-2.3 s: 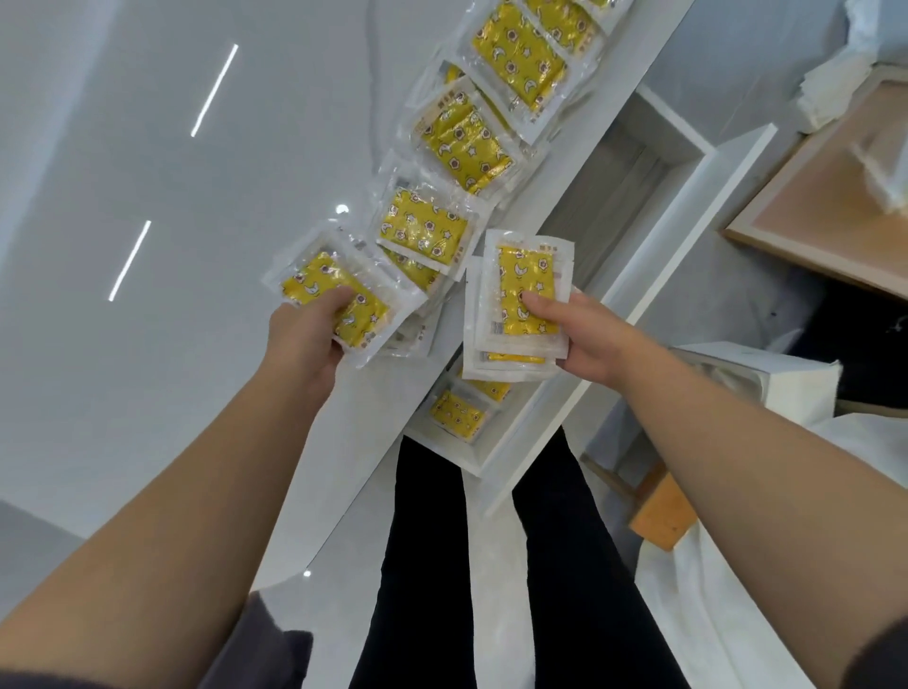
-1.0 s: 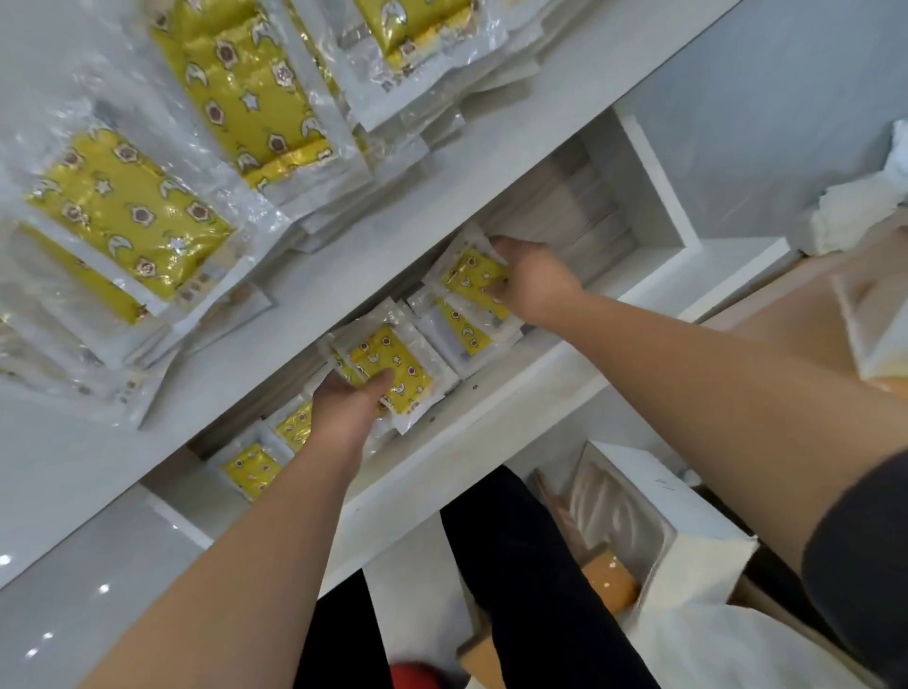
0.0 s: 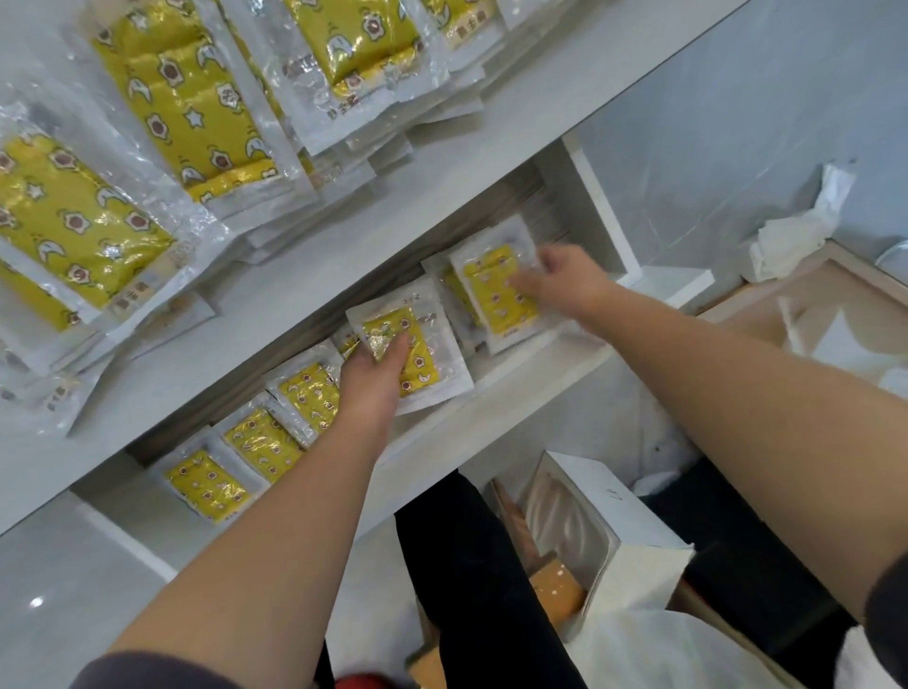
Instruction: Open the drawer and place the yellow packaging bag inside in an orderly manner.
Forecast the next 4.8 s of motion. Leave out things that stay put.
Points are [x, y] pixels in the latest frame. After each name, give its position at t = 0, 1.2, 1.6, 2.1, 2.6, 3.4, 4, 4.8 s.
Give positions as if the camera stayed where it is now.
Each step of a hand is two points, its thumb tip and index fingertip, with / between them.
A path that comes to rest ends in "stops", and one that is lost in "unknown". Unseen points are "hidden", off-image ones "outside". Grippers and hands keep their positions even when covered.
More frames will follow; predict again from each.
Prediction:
bunch of yellow packets: [406, 348] [368, 368] [423, 331] [379, 355] hidden hidden hidden hidden
bunch of yellow packets: [501, 286] [500, 278] [522, 267] stops
bunch of yellow packets: [71, 224] [71, 224] [71, 224] [71, 224] [71, 224] [19, 308] outside [7, 323]
left hand: [402, 327]/[393, 340] [350, 389]/[346, 353] [407, 332]/[402, 267] [403, 353]/[399, 322] outside outside outside outside
right hand: [505, 277]/[517, 268] [528, 268]/[521, 272] [550, 258]/[546, 202] [499, 288]/[461, 234] [163, 393]/[144, 365] [13, 459]/outside outside [22, 331]/[49, 288]

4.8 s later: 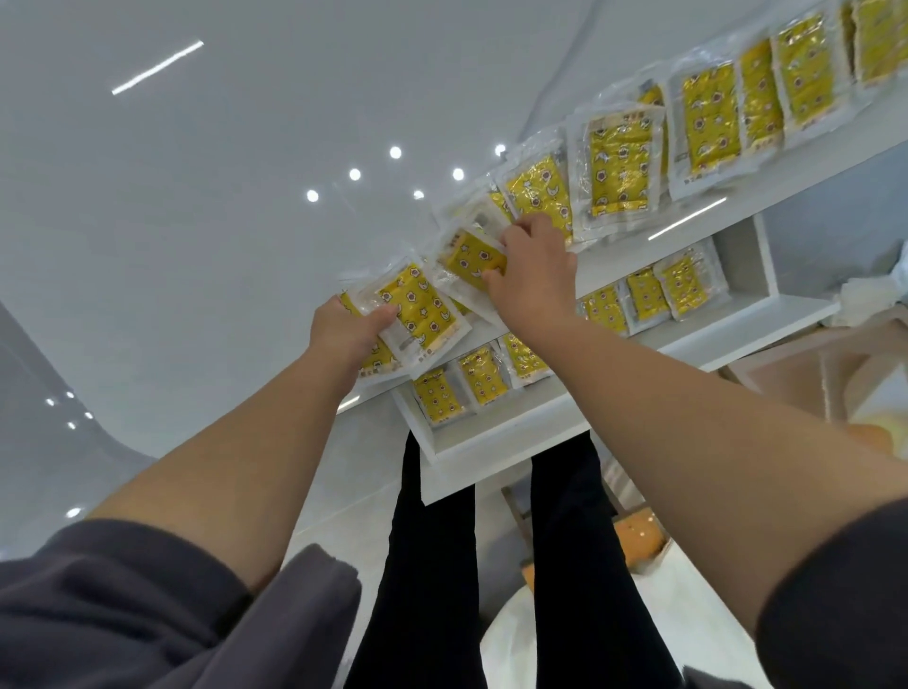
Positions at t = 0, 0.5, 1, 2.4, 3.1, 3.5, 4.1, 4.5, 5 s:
bunch of yellow packets: [402, 318] [421, 342] [475, 411] [470, 376] [466, 383] stops
bunch of yellow packets: [477, 260] [483, 254] [565, 339] [549, 337] [579, 320] stops
bunch of yellow packets: hidden hidden [444, 281] [444, 281] [444, 281] [444, 281] [376, 293] [375, 291] [386, 290]
bunch of yellow packets: [541, 197] [541, 197] [541, 197] [541, 197] [541, 197] [541, 197] [467, 269] [454, 281] [463, 282]
left hand: [398, 303]/[379, 296] [420, 324]/[404, 314] [475, 412]/[470, 399] [448, 377]/[440, 349] [519, 366]/[518, 357] [459, 311]/[400, 305] [391, 297]/[309, 293] [404, 288]/[331, 285] [400, 286]/[373, 290]
right hand: [488, 266]/[500, 245] [496, 256]/[504, 244] [581, 349]/[577, 332] [559, 341]/[571, 341] [601, 334]/[596, 318] [532, 307]/[514, 283] [457, 320]/[437, 258] [442, 283]/[469, 218] [471, 307]/[498, 233]

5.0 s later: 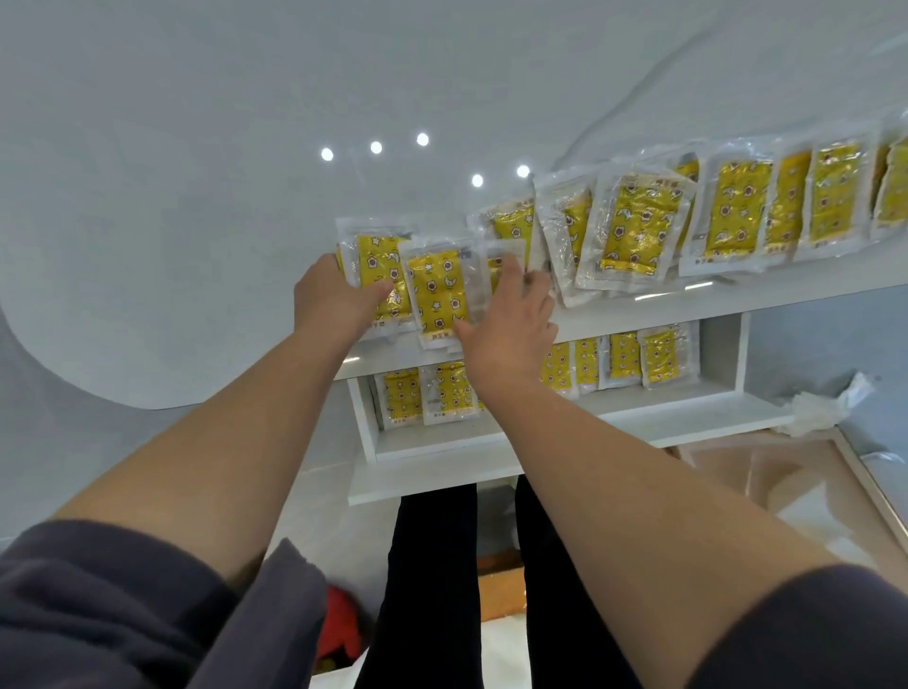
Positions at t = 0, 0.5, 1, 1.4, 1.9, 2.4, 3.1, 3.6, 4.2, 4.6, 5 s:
bunch of yellow packets: [375, 276] [366, 280] [447, 362] [540, 394] [544, 360] [492, 375] [569, 353] [535, 364] stops
bunch of yellow packets: [454, 290] [423, 283] [520, 373] [665, 383] [634, 360] [698, 361] [686, 356] [686, 347] stops
yellow packet in clear wrapper: [511, 232] [511, 232] [511, 232] [511, 232] [511, 232] [511, 232] [511, 232] [511, 232] [511, 232] [502, 247] [444, 273]
yellow packet in clear wrapper: [640, 224] [640, 224] [640, 224] [640, 224] [640, 224] [640, 224] [640, 224] [640, 224] [640, 224] [583, 252] [518, 297]
left hand: [391, 276]/[361, 271] [378, 283]/[346, 275] [461, 368]/[469, 364] [567, 402]/[544, 392] [577, 362]/[544, 362] [547, 370]/[515, 384] [603, 361]/[588, 311] [588, 365]/[584, 323] [530, 337]/[514, 301] [482, 325]/[526, 260] [418, 347]/[454, 280]
right hand: [456, 319]/[505, 254] [423, 283]/[453, 284] [527, 388]/[518, 370] [670, 389]/[669, 371] [634, 363]/[647, 336] [707, 351]/[703, 363] [676, 336]/[655, 309] [667, 356]/[637, 318] [626, 345]/[608, 296] [571, 340]/[565, 262] [555, 323]/[541, 258]

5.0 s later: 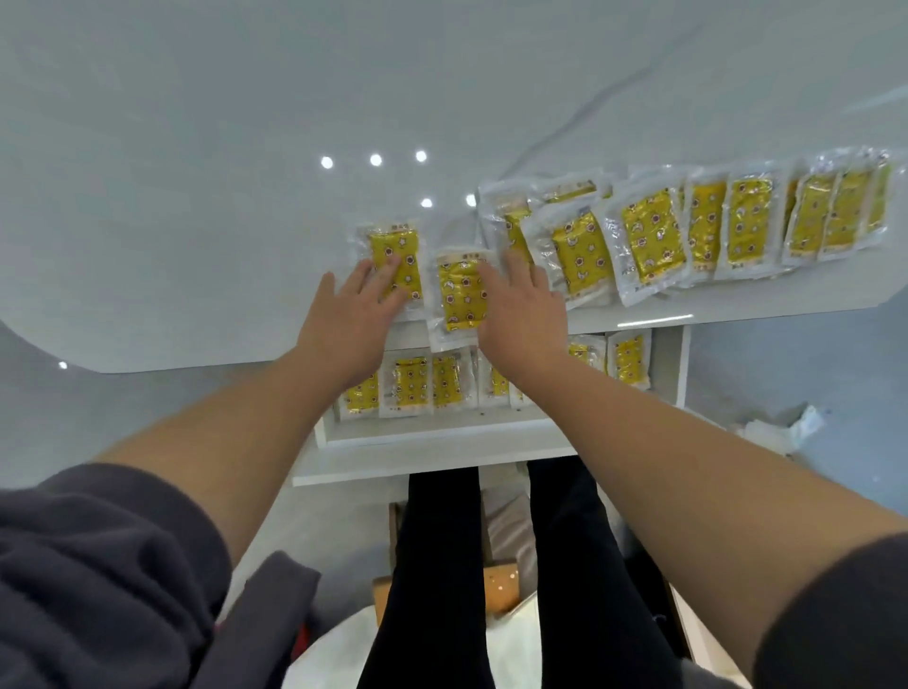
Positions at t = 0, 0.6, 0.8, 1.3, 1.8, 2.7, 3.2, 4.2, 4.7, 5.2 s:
yellow packet in clear wrapper: [394, 264] [352, 251] [346, 256] [346, 256] [346, 256] [346, 256] [346, 256] [340, 261] [358, 283] [501, 417]
yellow packet in clear wrapper: [463, 293] [425, 289] [425, 289] [425, 289] [430, 286] [406, 280] [418, 309] [376, 288] [370, 284] [485, 414]
bunch of yellow packets: [579, 253] [579, 253] [579, 253] [579, 253] [569, 275] [482, 280] [486, 283] [436, 288] [426, 288] [570, 415]
yellow packet in clear wrapper: [519, 234] [503, 264] [504, 267] [504, 267] [498, 261] [519, 254] [506, 278] stops
left hand: [366, 332]/[404, 272] [363, 334]/[397, 264] [397, 350]/[410, 284] [417, 391]/[412, 350] [401, 322]/[425, 256] [430, 308]/[431, 269] [469, 244]/[432, 222] [370, 298]/[321, 242] [378, 283]/[370, 274] [482, 401]/[487, 412]
right hand: [495, 319]/[485, 258] [467, 337]/[463, 275] [480, 353]/[475, 284] [485, 406]/[478, 354] [467, 325]/[508, 267] [477, 296]/[489, 257] [481, 302]/[508, 246] [421, 286]/[423, 285] [409, 287]/[413, 282] [560, 416]/[552, 403]

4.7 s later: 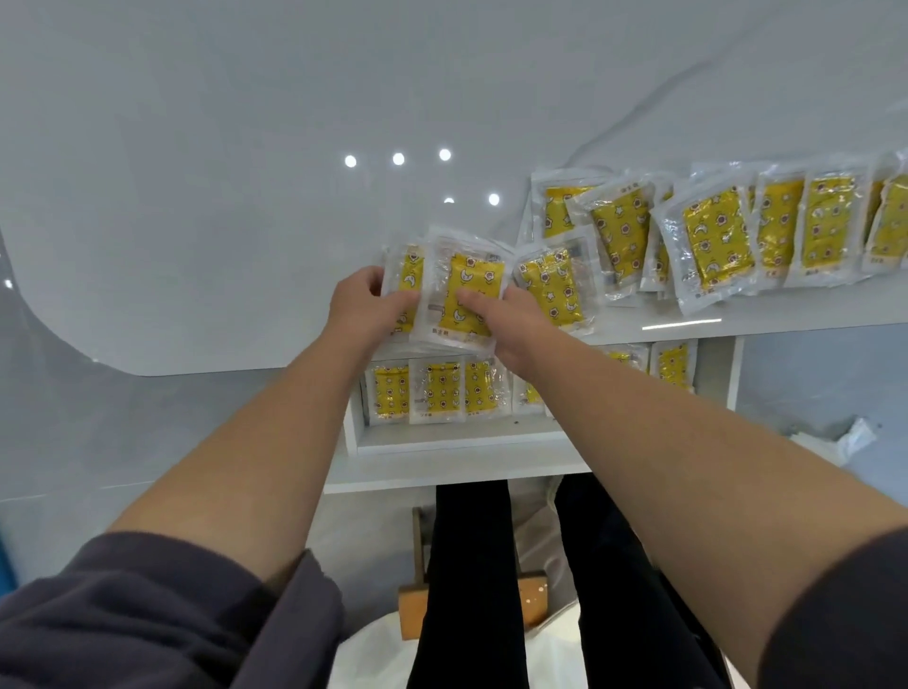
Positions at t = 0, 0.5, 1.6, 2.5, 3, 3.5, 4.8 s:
yellow packet in clear wrapper: [402, 288] [542, 430] [470, 392] [435, 391] [443, 388] stops
yellow packet in clear wrapper: [410, 288] [524, 425] [479, 388] [490, 388] stops
bunch of yellow packets: [471, 294] [614, 428] [604, 388] [638, 381] [638, 381] [643, 378] [648, 374]
left hand: [420, 288]/[410, 278] [523, 412]/[529, 424] [455, 401]/[451, 400] [435, 383]/[423, 349] [496, 386]/[493, 334] [567, 383]/[562, 325] [596, 396]/[585, 337]
right hand: [451, 292]/[455, 286] [607, 431]/[597, 417] [615, 390]/[618, 388] [530, 376]/[535, 338] [539, 378]/[543, 336] [604, 368]/[625, 315] [627, 389]/[639, 331]

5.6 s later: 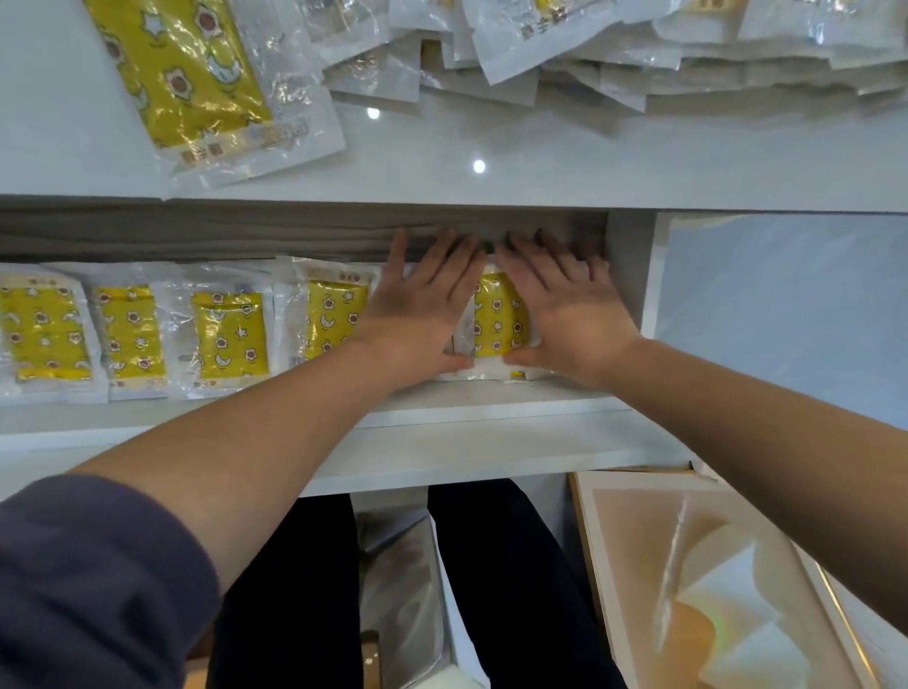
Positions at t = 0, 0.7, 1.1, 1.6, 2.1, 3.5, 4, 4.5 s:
yellow packet in clear wrapper: [191, 68] [191, 68] [191, 68] [191, 68] outside outside outside outside
yellow packet in clear wrapper: outside outside outside outside outside [239, 1] [201, 69] [201, 69]
left hand: [479, 353]/[479, 241] [341, 310]/[330, 238] [172, 310]/[163, 242] [45, 334]/[90, 317] outside outside outside outside
right hand: [504, 358]/[505, 243] [446, 326]/[445, 247] [315, 334]/[294, 253] [188, 338]/[198, 270] outside outside outside outside

